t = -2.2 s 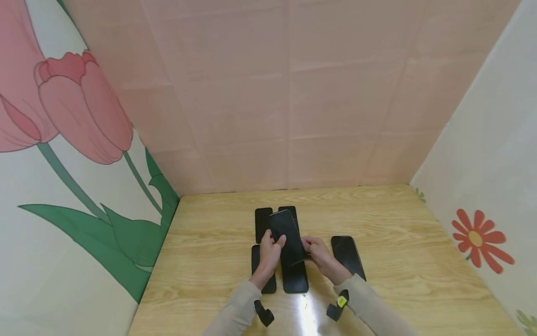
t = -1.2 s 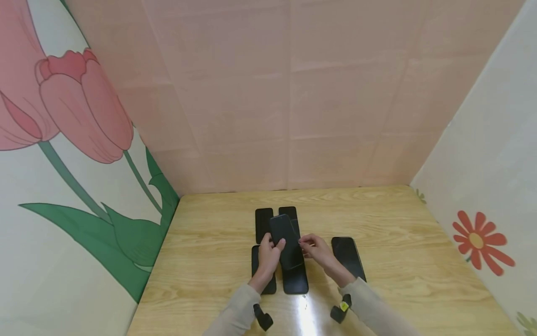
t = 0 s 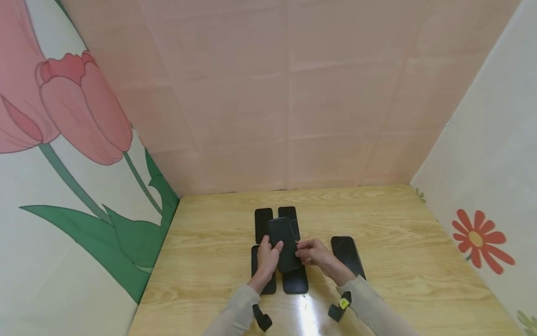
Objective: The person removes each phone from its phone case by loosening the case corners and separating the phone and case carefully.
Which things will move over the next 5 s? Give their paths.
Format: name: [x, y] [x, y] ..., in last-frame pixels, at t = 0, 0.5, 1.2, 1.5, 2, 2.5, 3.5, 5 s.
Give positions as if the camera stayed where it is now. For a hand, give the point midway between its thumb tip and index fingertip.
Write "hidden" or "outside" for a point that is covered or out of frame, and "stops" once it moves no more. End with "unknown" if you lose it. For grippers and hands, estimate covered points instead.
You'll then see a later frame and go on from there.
black smartphone: [284, 245] [286, 245] [287, 244] [287, 241] [288, 239] [286, 238] [289, 239] [306, 228]
right hand: [305, 251] [309, 253] [309, 250] [309, 247] [311, 244] [310, 244] [312, 246] [328, 236]

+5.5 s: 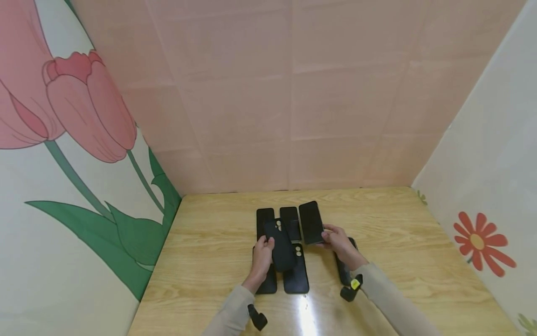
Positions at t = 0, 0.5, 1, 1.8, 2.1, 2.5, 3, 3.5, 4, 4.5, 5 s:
black phone case: [280, 245] [280, 246] [281, 246] [282, 248] [282, 248] [283, 248] [282, 249] [284, 250] [288, 251] [291, 252] [297, 253]
left hand: [283, 238] [284, 239] [284, 239] [286, 241] [286, 241] [286, 242] [286, 242] [288, 243] [292, 243] [295, 242] [297, 242]
right hand: [332, 231] [332, 229] [332, 229] [336, 227] [336, 227] [337, 226] [337, 223] [337, 228] [338, 233] [340, 234] [347, 236]

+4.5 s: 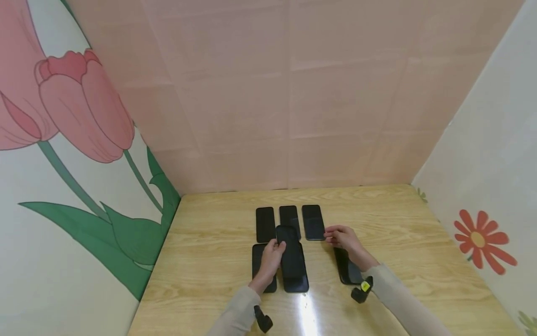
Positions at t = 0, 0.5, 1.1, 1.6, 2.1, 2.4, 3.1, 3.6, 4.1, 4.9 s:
black phone case: [290, 251] [296, 253] [304, 255] [314, 260] [318, 262] [320, 264] stops
left hand: [294, 242] [296, 241] [303, 242] [315, 249] [319, 252] [320, 254] stops
right hand: [339, 232] [346, 235] [355, 237] [359, 238] [358, 238] [357, 239] [356, 238] [359, 239] [362, 242] [366, 247]

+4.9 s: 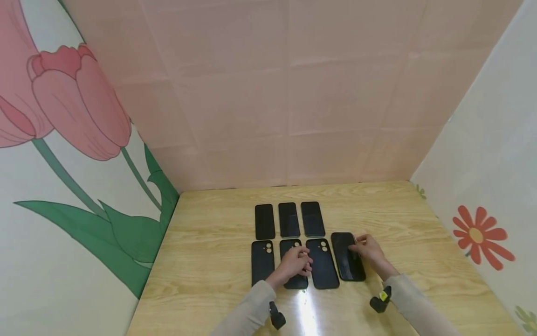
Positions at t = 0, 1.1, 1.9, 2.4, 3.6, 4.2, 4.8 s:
black smartphone in a black case: [348, 257] [349, 256] [348, 255] [349, 255] [351, 250] [344, 248] [334, 247]
right hand: [365, 243] [355, 250] [360, 243] [363, 238] [367, 231] [362, 229] [352, 228]

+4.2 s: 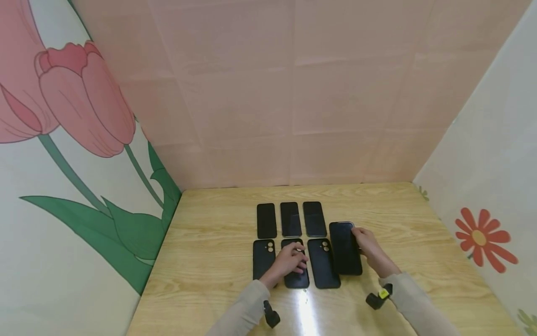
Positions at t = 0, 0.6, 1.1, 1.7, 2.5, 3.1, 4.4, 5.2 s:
black smartphone in a black case: [346, 248] [336, 247] [328, 247] [316, 249] [310, 249] [307, 249] [299, 241] [304, 243]
left hand: [314, 252] [315, 249] [315, 245] [317, 243] [314, 244] [310, 242] [302, 238] [309, 241]
right hand: [364, 229] [354, 229] [346, 229] [334, 232] [327, 232] [325, 232] [318, 239] [326, 243]

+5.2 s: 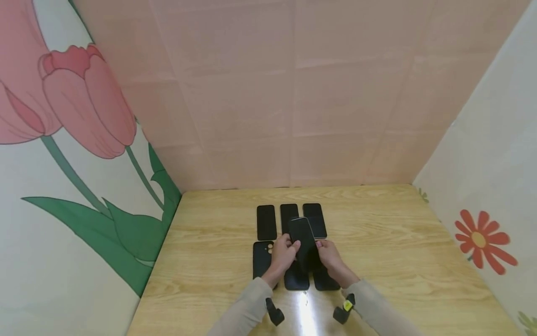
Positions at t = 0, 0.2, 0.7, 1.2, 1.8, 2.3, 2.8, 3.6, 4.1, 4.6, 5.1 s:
black smartphone in a black case: [304, 245] [303, 245] [301, 245] [299, 245] [292, 234] [296, 236] [293, 235] [288, 237] [291, 239] stops
left hand: [309, 242] [307, 242] [305, 243] [303, 243] [296, 232] [300, 233] [294, 233] [291, 233] [293, 235] stops
right hand: [326, 245] [326, 246] [324, 247] [323, 247] [315, 243] [321, 246] [317, 246] [314, 241] [313, 246] stops

